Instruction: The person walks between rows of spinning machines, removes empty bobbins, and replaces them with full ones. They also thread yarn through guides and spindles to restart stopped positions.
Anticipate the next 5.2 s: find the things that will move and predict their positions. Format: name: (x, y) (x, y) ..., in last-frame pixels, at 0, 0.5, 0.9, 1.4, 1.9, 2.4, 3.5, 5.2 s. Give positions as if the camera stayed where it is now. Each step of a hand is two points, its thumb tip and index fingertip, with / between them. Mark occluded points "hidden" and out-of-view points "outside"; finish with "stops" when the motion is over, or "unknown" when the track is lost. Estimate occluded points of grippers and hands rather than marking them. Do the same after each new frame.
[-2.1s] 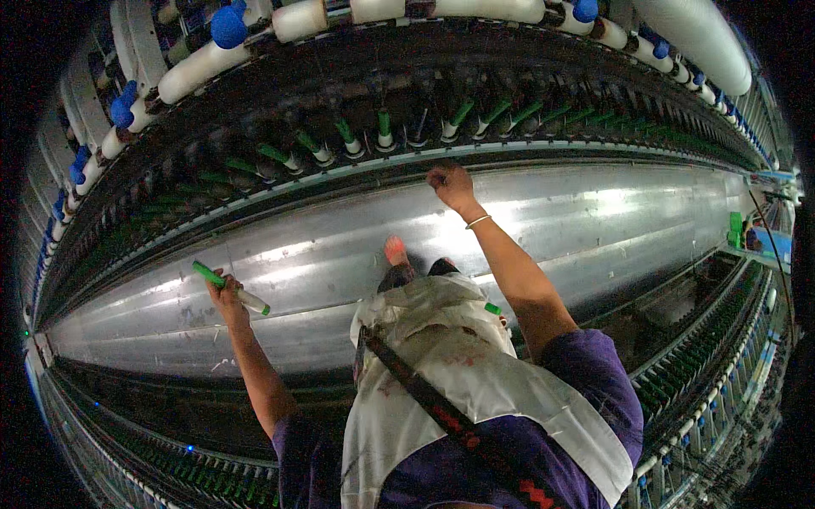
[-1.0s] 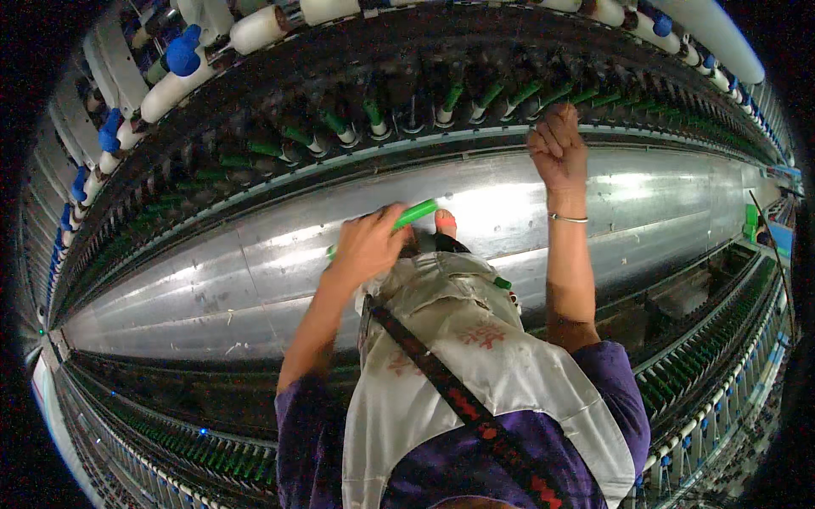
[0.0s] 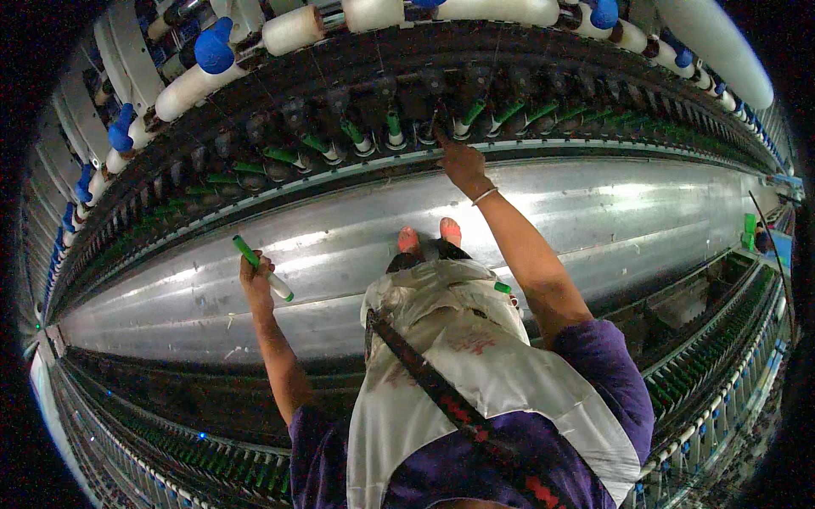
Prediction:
green bobbin with white yarn: (262, 268) (279, 217) (430, 116) (439, 107) (435, 110) hidden hidden (440, 129)
white clearer roller: (405, 9) (405, 9) (405, 9) (405, 9) (405, 9) (405, 9) (434, 110) (439, 4)
left hand: (263, 258)/(259, 251) (277, 213)/(271, 207) (434, 121)/(425, 110) (444, 118)/(432, 88) (450, 124)/(416, 90) (458, 72)/(482, 29) (467, 105)/(471, 71) (419, 265)/(419, 244)
right hand: (444, 158)/(436, 130) (461, 157)/(454, 142) (499, 170)/(501, 171) (495, 127)/(491, 135) (459, 79)/(446, 82) (449, 126)/(445, 125) (494, 40)/(500, 33) (528, 63)/(538, 41)

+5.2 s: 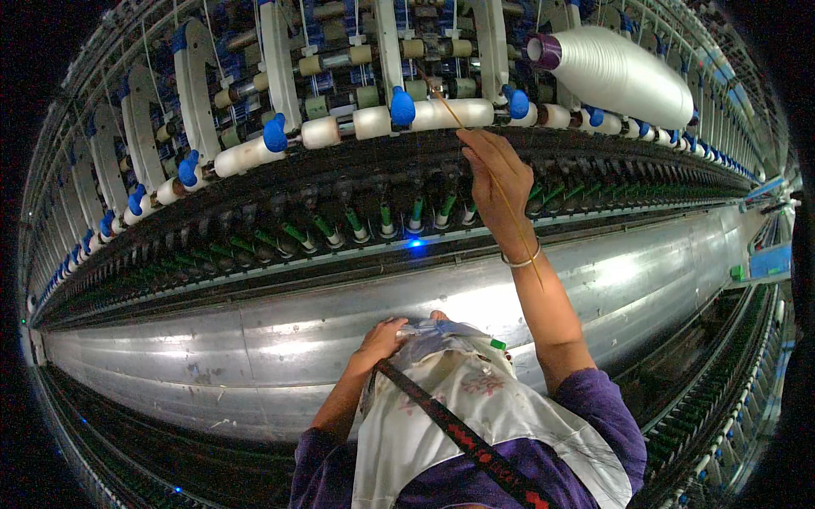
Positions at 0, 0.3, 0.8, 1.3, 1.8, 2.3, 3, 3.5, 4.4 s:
thin wooden stick: (490, 176) (480, 164) (324, 25) (432, 43) hidden hidden (49, 384) hidden hidden
left hand: (405, 339)/(406, 321) (404, 339)/(405, 322) (400, 339)/(405, 321) (397, 340)/(397, 325) (415, 318)/(416, 315) (326, 350)/(319, 342) (204, 408)/(197, 403) (159, 476)/(156, 476) outside
right hand: (464, 151)/(465, 134) (456, 136)/(452, 126) (357, 48)/(363, 42) (426, 62)/(438, 60) (476, 79)/(480, 83) (417, 110)/(395, 118) unknown

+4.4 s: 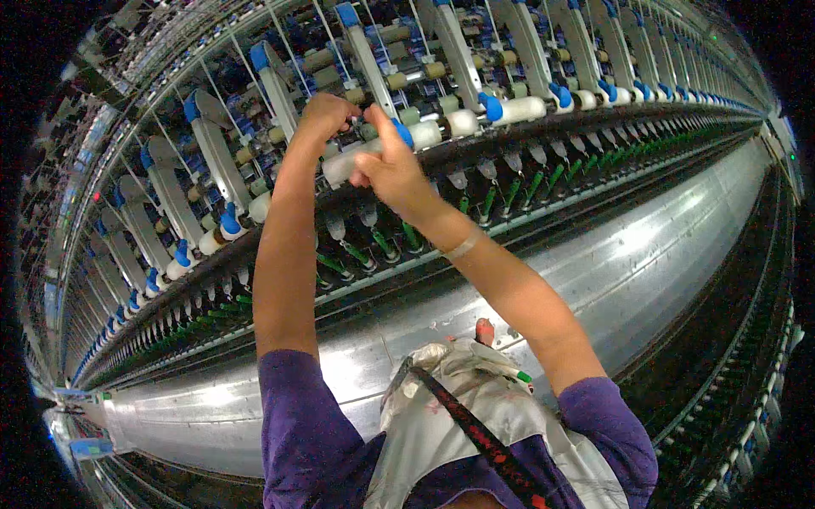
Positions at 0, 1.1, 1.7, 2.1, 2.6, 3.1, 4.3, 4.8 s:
wisp of white fibre: hidden (403, 278) (445, 318) (447, 319) (447, 324) hidden hidden hidden
left hand: (354, 108)/(352, 115) (343, 130)/(350, 127) (346, 132)/(354, 124) (349, 129)/(357, 125) (353, 127)/(361, 126) (353, 121)/(344, 125) (673, 243)/(670, 243) (709, 228)/(710, 229)
right hand: (358, 152)/(366, 110) (410, 287)/(413, 295) (443, 320)/(446, 326) (448, 319)/(451, 326) (450, 330)/(446, 337) (396, 364)/(399, 377) (677, 255)/(675, 250) (717, 252)/(716, 252)

